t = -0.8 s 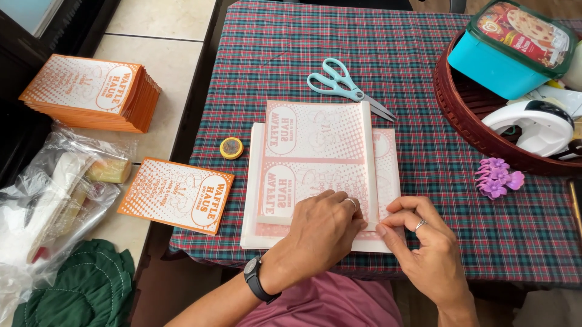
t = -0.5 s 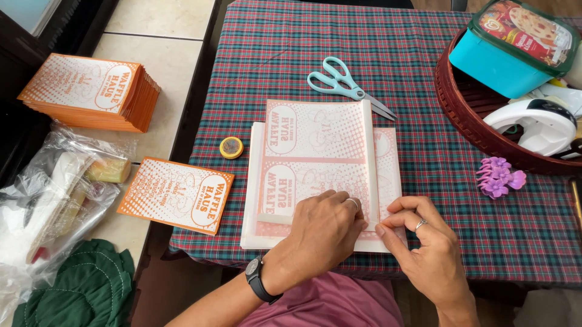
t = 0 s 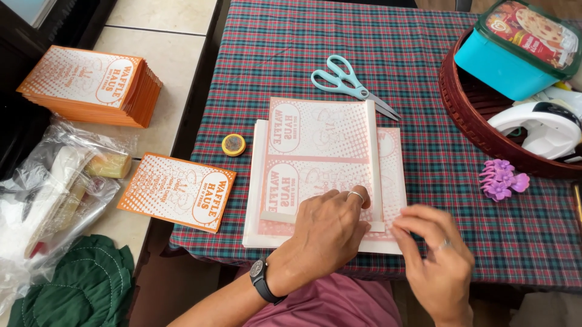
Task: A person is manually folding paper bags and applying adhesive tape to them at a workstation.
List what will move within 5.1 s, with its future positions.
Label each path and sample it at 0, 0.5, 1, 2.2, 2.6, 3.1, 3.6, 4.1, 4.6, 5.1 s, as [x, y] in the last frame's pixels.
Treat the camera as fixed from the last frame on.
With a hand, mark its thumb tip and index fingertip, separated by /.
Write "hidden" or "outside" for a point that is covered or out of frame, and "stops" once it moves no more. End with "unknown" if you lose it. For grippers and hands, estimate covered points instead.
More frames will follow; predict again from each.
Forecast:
left hand: [363, 220]/[360, 206] [352, 225]/[346, 206] [321, 218]/[306, 220] [270, 218]/[259, 225] [267, 219]/[262, 218] [267, 221]/[257, 226] [268, 222]/[258, 227] [267, 219]/[257, 227] [279, 239]/[284, 227] [289, 262]/[303, 230]
right hand: [393, 228]/[397, 223] [382, 249]/[372, 236] [348, 260]/[351, 231] [339, 258]/[342, 230] [337, 258]/[341, 230] [339, 253]/[343, 230] [343, 248]/[343, 230] [347, 245]/[343, 230] [348, 246]/[344, 228] [358, 251]/[339, 233]

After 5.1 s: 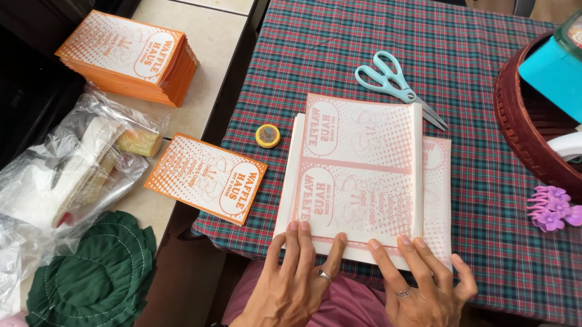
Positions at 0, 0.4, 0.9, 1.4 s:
small round yellow disc with dark center: [267, 136] [267, 136] [267, 136] [291, 172]
left hand: [321, 269]/[340, 237] [343, 244]/[322, 225] [250, 196]/[277, 168] [294, 190]/[309, 162]
right hand: [394, 266]/[374, 244] [384, 264]/[376, 243] stops

